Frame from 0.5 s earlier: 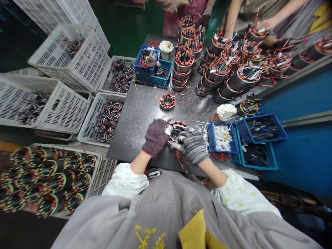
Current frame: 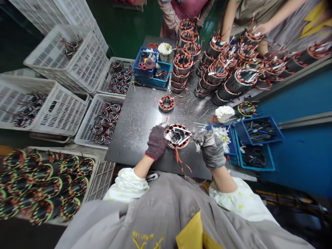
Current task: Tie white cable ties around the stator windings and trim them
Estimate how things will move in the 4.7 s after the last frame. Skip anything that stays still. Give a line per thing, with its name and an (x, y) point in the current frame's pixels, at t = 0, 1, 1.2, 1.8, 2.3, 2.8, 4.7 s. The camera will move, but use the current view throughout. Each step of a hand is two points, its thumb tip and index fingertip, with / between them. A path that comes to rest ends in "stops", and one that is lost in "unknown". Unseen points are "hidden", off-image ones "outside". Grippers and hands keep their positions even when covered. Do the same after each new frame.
copper-wound stator: (177, 136) (178, 135) (184, 134) (177, 131) (180, 137) (178, 136) (146, 126)
left hand: (171, 133)/(169, 125) (169, 132)/(171, 125) (188, 135)/(190, 129) (201, 129)/(196, 129) (182, 129)/(183, 125) (181, 129)/(180, 126) (173, 129)/(171, 124)

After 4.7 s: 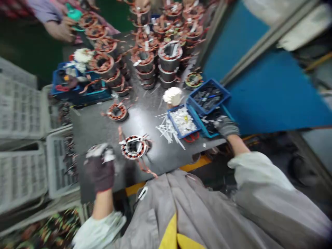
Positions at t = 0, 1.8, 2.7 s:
left hand: (116, 150)/(116, 144) (136, 140)/(134, 138) (135, 142)/(133, 139)
right hand: (213, 123)/(213, 125) (192, 132)/(190, 129) (152, 134)/(151, 136)

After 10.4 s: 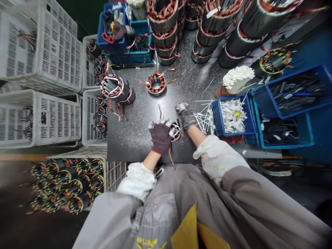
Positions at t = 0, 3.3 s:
large copper-wound stator: (270, 10) (263, 15)
left hand: (174, 130)/(172, 123) (250, 34)/(241, 23)
right hand: (169, 108)/(170, 110) (216, 97)/(218, 95)

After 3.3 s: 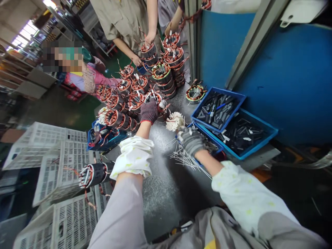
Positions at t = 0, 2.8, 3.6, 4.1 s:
small blue tray of white pieces: (203, 144) (195, 152) stops
left hand: (161, 106)/(154, 104) (185, 120)/(171, 109) (166, 136)/(160, 120) unknown
right hand: (175, 140)/(177, 136) (192, 139)/(189, 134) (191, 139)/(188, 138) (187, 134)/(187, 133)

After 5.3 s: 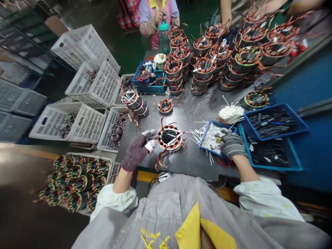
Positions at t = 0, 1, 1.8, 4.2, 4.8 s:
large copper-wound stator: (170, 138) (166, 137) (168, 138) (177, 137) (174, 137)
left hand: (155, 142)/(156, 131) (156, 129)/(155, 118) (157, 125)/(160, 121) (173, 123)/(174, 119) (174, 129)/(173, 127)
right hand: (219, 139)/(216, 135) (171, 139)/(172, 141) (176, 129)/(178, 127) (242, 139)/(237, 140) (192, 134)/(187, 131)

